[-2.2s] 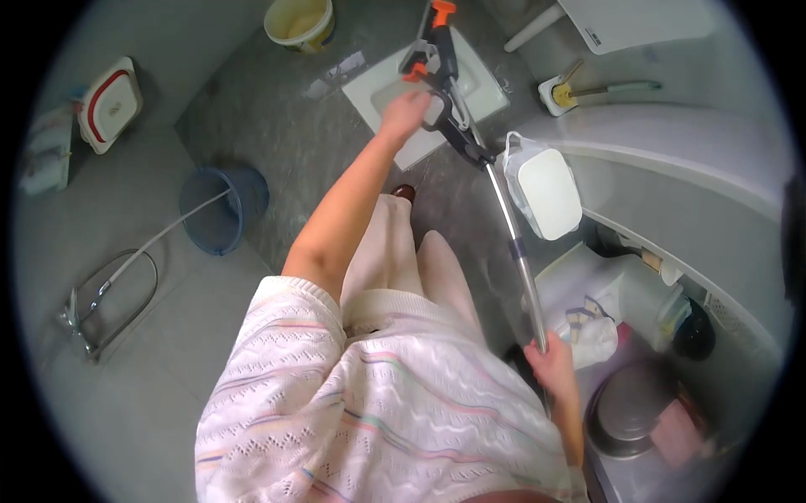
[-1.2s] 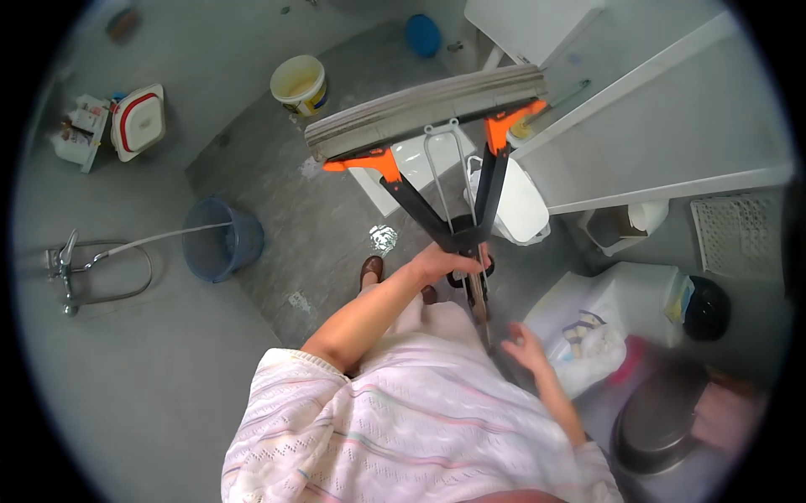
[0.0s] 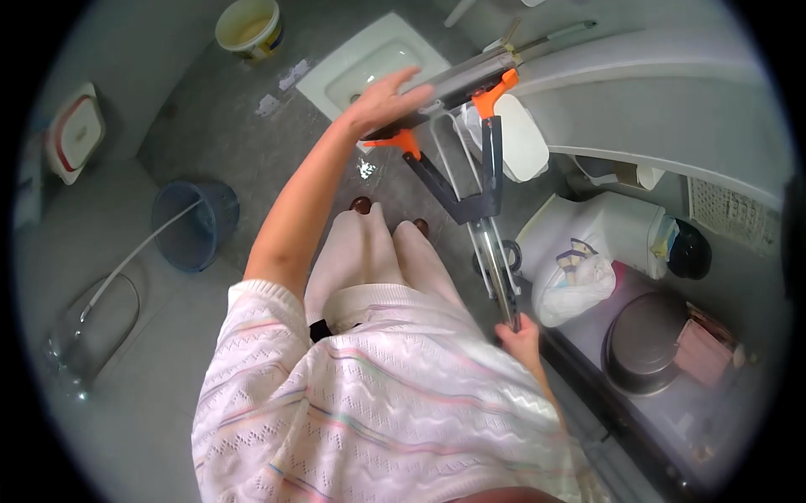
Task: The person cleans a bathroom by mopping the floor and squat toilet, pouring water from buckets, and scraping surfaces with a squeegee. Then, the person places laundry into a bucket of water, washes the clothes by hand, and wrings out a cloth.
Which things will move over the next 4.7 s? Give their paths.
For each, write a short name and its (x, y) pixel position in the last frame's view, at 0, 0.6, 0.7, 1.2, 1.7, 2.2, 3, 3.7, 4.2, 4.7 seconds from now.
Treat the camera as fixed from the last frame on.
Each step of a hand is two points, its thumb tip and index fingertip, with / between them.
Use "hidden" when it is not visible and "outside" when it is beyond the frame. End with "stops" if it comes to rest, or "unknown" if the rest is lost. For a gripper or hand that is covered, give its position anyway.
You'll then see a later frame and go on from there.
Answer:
orange and black sponge mop: (485, 239) (492, 240) (493, 239) (495, 234) (491, 231) (450, 238) (445, 245) (460, 261) (448, 259) (451, 334)
left hand: (426, 86)/(415, 79) (427, 72)/(411, 88) (420, 66)/(414, 79) (365, 91)/(362, 103) (375, 89)/(372, 94) (433, 17)/(433, 43) (420, 35)/(417, 57) (398, 79)/(400, 89) (323, 144)/(320, 148) (300, 218)/(298, 222)
right hand: (499, 326)/(506, 327) (505, 325)/(517, 327) (505, 325)/(517, 327) (502, 328)/(513, 326) (494, 327)/(504, 328) (492, 321)/(504, 325) (493, 325)/(503, 326) (488, 346)/(496, 342) (464, 340)/(476, 346) (437, 369)/(442, 375)

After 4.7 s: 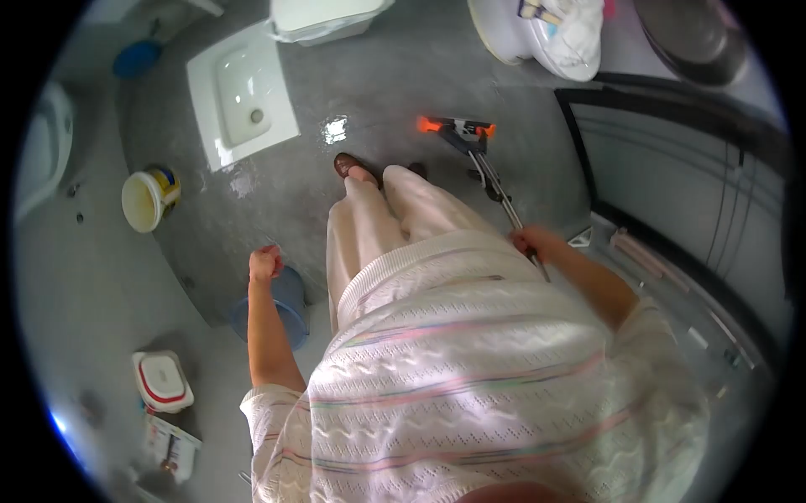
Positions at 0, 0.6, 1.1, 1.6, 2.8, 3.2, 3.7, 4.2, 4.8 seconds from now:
orange and black sponge mop: (496, 186) (573, 185) (551, 186) (578, 237) (589, 257) stops
white long-handled floor squeegee: hidden (641, 286) (641, 286) (641, 286) (641, 286) (640, 291) (643, 291) (640, 264) (635, 193)
left hand: (276, 247)/(280, 250) (352, 202)/(349, 200) (404, 215)/(407, 200) (297, 253)/(297, 247) (414, 253)/(415, 261) (467, 247)/(466, 255) (483, 221)/(481, 228) (504, 248)/(498, 254) (516, 267)/(510, 259)
right hand: (510, 234)/(519, 238) (579, 216)/(580, 219) (561, 238)/(563, 241) (605, 300)/(605, 286) (637, 291)/(639, 287) (672, 304)/(673, 301) (675, 314)/(673, 314) (677, 296)/(678, 293) (682, 253)/(679, 242)

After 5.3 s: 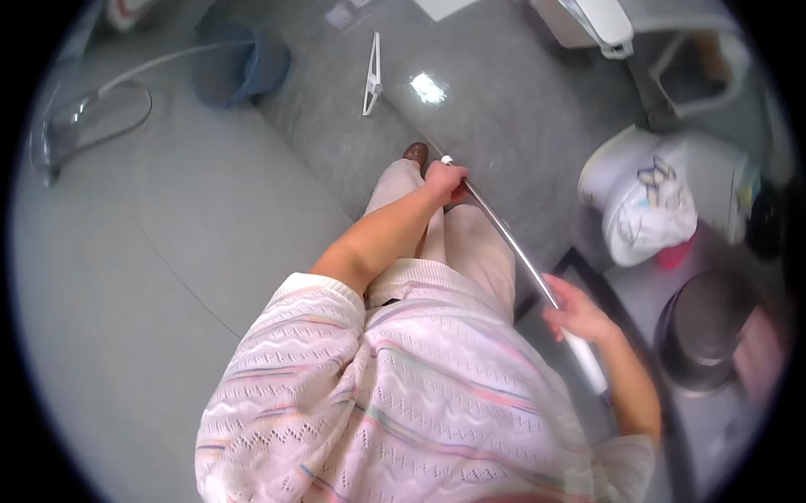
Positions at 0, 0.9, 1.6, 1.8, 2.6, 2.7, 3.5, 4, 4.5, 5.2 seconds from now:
white long-handled floor squeegee: (486, 210) (551, 19) (557, 44) outside (446, 24) outside outside outside outside outside
left hand: (470, 172)/(467, 181) (542, 14)/(540, 16) (546, 35)/(546, 35) outside outside outside outside outside outside outside
right hand: (551, 317)/(545, 276) (662, 39)/(624, 23) outside unknown

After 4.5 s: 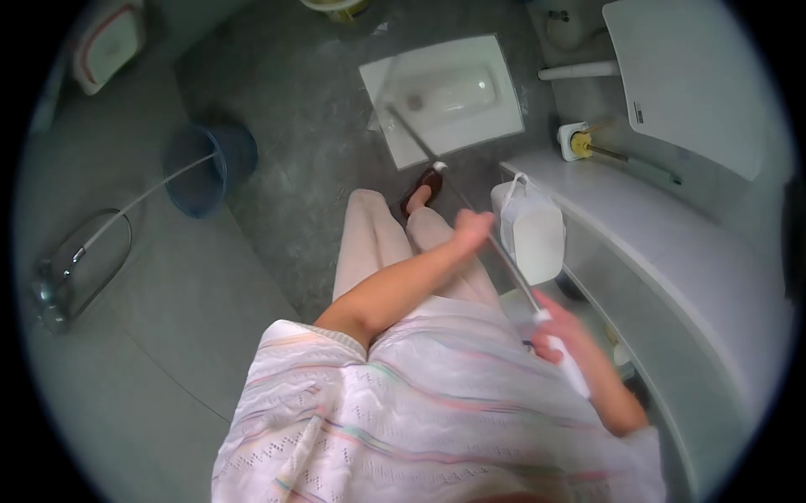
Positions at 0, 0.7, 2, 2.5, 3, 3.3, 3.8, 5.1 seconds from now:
white long-handled floor squeegee: (471, 211) (453, 90) (410, 180) (405, 191) (406, 196) (407, 197) (415, 205) (411, 176)
white and yellow bucket: (336, 8) (336, 8) (384, 10) (411, 18) (408, 21) (407, 25) (429, 24) outside
left hand: (488, 216)/(485, 227) (348, 30)/(349, 36) (373, 7)/(359, 5) (417, 24)/(395, 16) (393, 19)/(379, 10) (400, 31)/(386, 12) (419, 24)/(404, 7) (489, 17)/outside
right hand: (542, 327)/(532, 291) (481, 205)/(456, 207) (378, 220)/(369, 239) (372, 234)/(362, 250) (375, 236)/(364, 253) (376, 241)/(366, 253) (389, 245)/(376, 262) (379, 198)/(366, 210)

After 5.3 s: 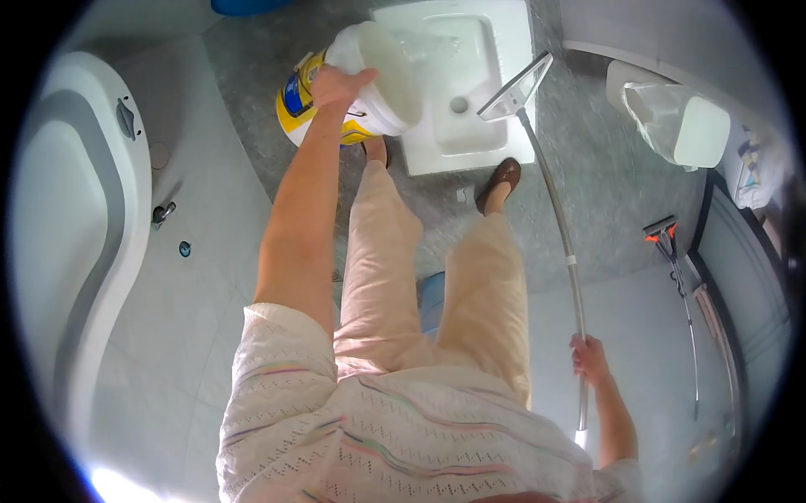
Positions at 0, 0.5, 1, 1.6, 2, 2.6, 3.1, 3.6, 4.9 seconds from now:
white long-handled floor squeegee: (573, 269) (566, 263) (560, 265) (555, 272) (557, 267) (568, 268) (564, 268) (565, 267) (569, 256)
white and yellow bucket: (350, 86) (312, 65) (274, 82) (288, 79) (288, 79) (288, 79) (288, 79) (302, 79) (236, 60)
round blue lid: (249, 6) (249, 6) (249, 6) (249, 6) (257, 10) (260, 81) (269, 83) (266, 80) (195, 90)
left hand: (373, 75)/(338, 77) (282, 96)/(279, 96) (249, 124)/(252, 118) outside outside (294, 128)/(291, 116) (311, 124)/(307, 111) (299, 116)/(309, 114) (314, 180)/(312, 173)
right hand: (574, 334)/(573, 348) (564, 341)/(566, 351) (548, 344)/(551, 357) (538, 345)/(541, 359) (540, 342)/(543, 356) (557, 341)/(559, 354) (552, 338)/(556, 352) (553, 341)/(556, 355) (569, 340)/(576, 354)

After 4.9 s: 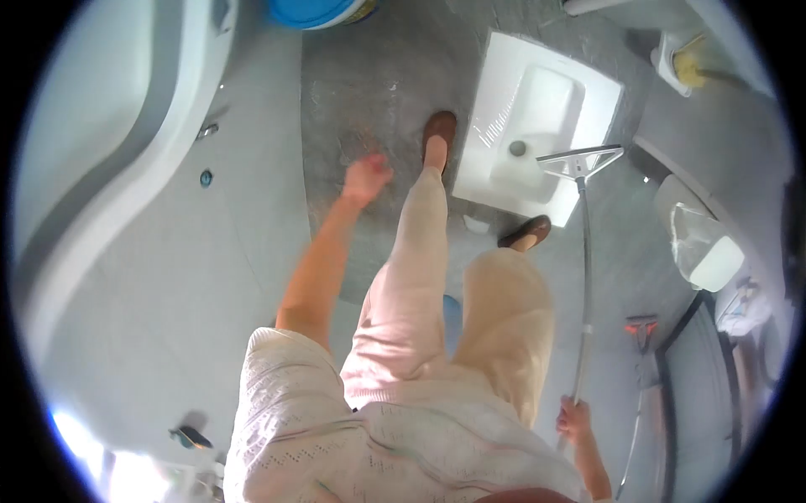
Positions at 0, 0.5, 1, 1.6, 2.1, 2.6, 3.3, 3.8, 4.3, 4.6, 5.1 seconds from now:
white long-handled floor squeegee: (587, 329) (511, 329) (398, 301) (502, 381) (549, 367) (582, 313) (622, 317) (642, 332) (570, 392) (563, 401) (513, 373)
left hand: (389, 171)/(386, 161) (510, 307)/(516, 300) (424, 275)/(430, 264) (519, 352)/(531, 349) (554, 349)/(556, 347) (572, 279)/(577, 278) (609, 276)/(612, 275) (623, 300)/(635, 295) (557, 387)/(557, 387) (552, 388)/(561, 385) (521, 346)/(523, 341)
right hand: (564, 398)/(566, 412) (534, 438)/(532, 415) (452, 441)/(445, 417) outside/(496, 486) (541, 486)/(535, 469) (561, 438)/(554, 421) (585, 430)/(582, 423) (593, 438)/(590, 434) (539, 482)/(535, 479) (568, 479)/(559, 477) (557, 451)/(544, 448)

